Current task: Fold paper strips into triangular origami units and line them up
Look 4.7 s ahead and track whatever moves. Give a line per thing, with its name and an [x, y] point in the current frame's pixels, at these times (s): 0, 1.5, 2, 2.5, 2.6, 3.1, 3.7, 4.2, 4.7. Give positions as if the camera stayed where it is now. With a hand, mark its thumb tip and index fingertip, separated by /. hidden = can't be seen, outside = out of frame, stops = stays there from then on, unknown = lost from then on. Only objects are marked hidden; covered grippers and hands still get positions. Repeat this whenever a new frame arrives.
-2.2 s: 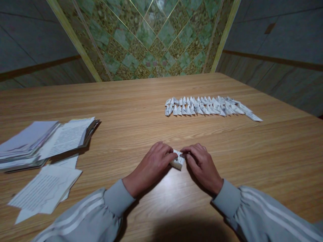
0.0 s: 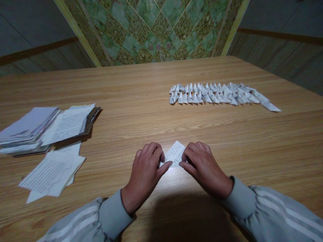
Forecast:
folded printed paper piece: [175, 155] [173, 164] [172, 164] [172, 165] [172, 165] [171, 165] [172, 163] stops
left hand: [169, 161]/[164, 163] [170, 194]/[176, 178] [167, 193]/[177, 179] [164, 197]/[174, 180] [164, 198]/[174, 180] [164, 185]/[173, 178] [164, 191]/[172, 177] [165, 194]/[174, 175] [168, 194]/[176, 176]
right hand: [180, 164]/[184, 162] [180, 166]/[184, 163] [181, 168]/[183, 165] [178, 165]/[182, 164] [178, 165]/[182, 163] [177, 165]/[182, 164] [177, 162]/[182, 163] [176, 163]/[181, 162] [183, 156]/[185, 157]

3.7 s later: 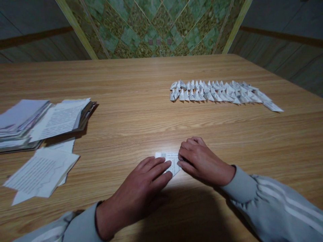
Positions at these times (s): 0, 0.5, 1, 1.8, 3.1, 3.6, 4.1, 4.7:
left hand: [164, 192]/[173, 177] [165, 194]/[175, 175] [167, 194]/[176, 176] [166, 218]/[175, 177] [176, 224]/[178, 177] [176, 207]/[181, 177] [177, 205]/[180, 177] [172, 161]/[175, 156]
right hand: [178, 162]/[183, 163] [177, 162]/[182, 161] [184, 155]/[185, 156] [184, 186]/[179, 168] [184, 158]/[181, 154] [176, 162]/[177, 153] [179, 160]/[180, 158] [179, 160]/[180, 159]

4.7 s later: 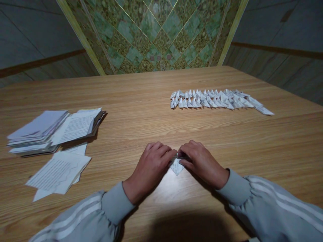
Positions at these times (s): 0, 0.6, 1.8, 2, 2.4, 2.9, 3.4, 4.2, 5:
folded printed paper piece: [177, 163] [177, 163] [178, 162] [177, 161] [177, 162] [177, 164] [176, 152] [175, 157] [175, 158]
left hand: [174, 161]/[176, 156] [173, 165]/[176, 161] [168, 166]/[171, 160] [168, 162]/[165, 161] [168, 158]/[170, 155] [171, 160]/[171, 158] [174, 158]/[172, 161] [168, 162]/[165, 165] [167, 163]/[163, 165]
right hand: [180, 160]/[180, 159] [181, 163]/[180, 164] [190, 170]/[187, 163] [185, 166]/[189, 164] [183, 161]/[183, 154] [183, 160]/[182, 157] [179, 151]/[181, 156] [183, 160]/[186, 163] [182, 160]/[187, 160]

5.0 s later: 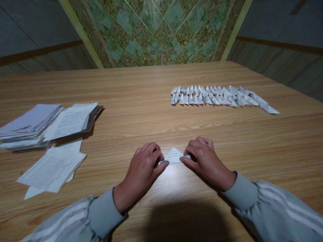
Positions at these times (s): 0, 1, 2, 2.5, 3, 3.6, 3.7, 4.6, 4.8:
folded printed paper piece: [174, 157] [174, 156] [175, 154] [175, 160] [177, 160] [176, 158] [176, 155] [172, 147] [172, 146]
left hand: [165, 162]/[161, 164] [165, 168]/[175, 163] [168, 159]/[168, 160] [177, 164]/[175, 162] [170, 156]/[171, 162] [167, 152]/[167, 157] [170, 152]/[171, 155] [175, 151]/[175, 150] [175, 151]/[176, 150]
right hand: [181, 159]/[186, 159] [184, 159]/[188, 157] [182, 159]/[180, 158] [178, 161]/[178, 161] [181, 155]/[187, 159] [192, 145]/[189, 147] [181, 154]/[178, 153] [176, 155]/[173, 143] [174, 158]/[171, 145]

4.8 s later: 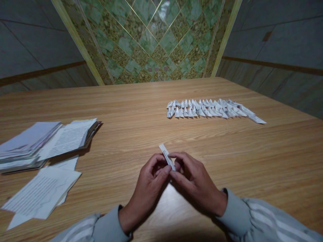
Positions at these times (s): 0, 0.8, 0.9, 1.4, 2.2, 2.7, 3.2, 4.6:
folded printed paper piece: [169, 159] [171, 162] [170, 164] [168, 168] [168, 180] [170, 174] [172, 173] [176, 173]
left hand: [172, 165]/[173, 164] [173, 165]/[169, 155] [171, 166]/[169, 154] [166, 170]/[170, 159] [170, 174]/[171, 175] [164, 165]/[169, 162] [171, 166]/[171, 167] [169, 166]/[170, 166]
right hand: [171, 172]/[168, 158] [175, 169]/[170, 156] [176, 168]/[171, 156] [175, 171]/[168, 159] [175, 163]/[172, 164] [176, 160]/[177, 164] [173, 163]/[175, 167] [175, 158]/[179, 166]

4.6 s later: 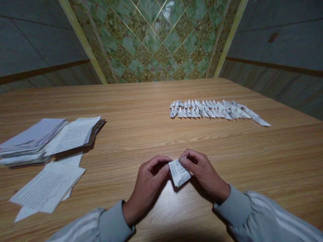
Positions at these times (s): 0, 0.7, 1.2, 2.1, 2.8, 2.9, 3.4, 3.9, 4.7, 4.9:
left hand: [172, 166]/[173, 165] [176, 166]/[174, 176] [178, 167]/[173, 171] [175, 164]/[171, 163] [174, 181]/[177, 178] [175, 182]/[177, 181] [176, 180]/[174, 181] [175, 180]/[174, 181] [171, 174]/[171, 176] [171, 173]/[171, 175]
right hand: [179, 158]/[182, 166] [178, 160]/[182, 170] [180, 157]/[177, 160] [180, 158]/[179, 159] [179, 164]/[179, 166] [179, 165]/[179, 168] [187, 174]/[179, 175] [182, 178]/[181, 174] [177, 172]/[181, 174] [178, 172]/[180, 172]

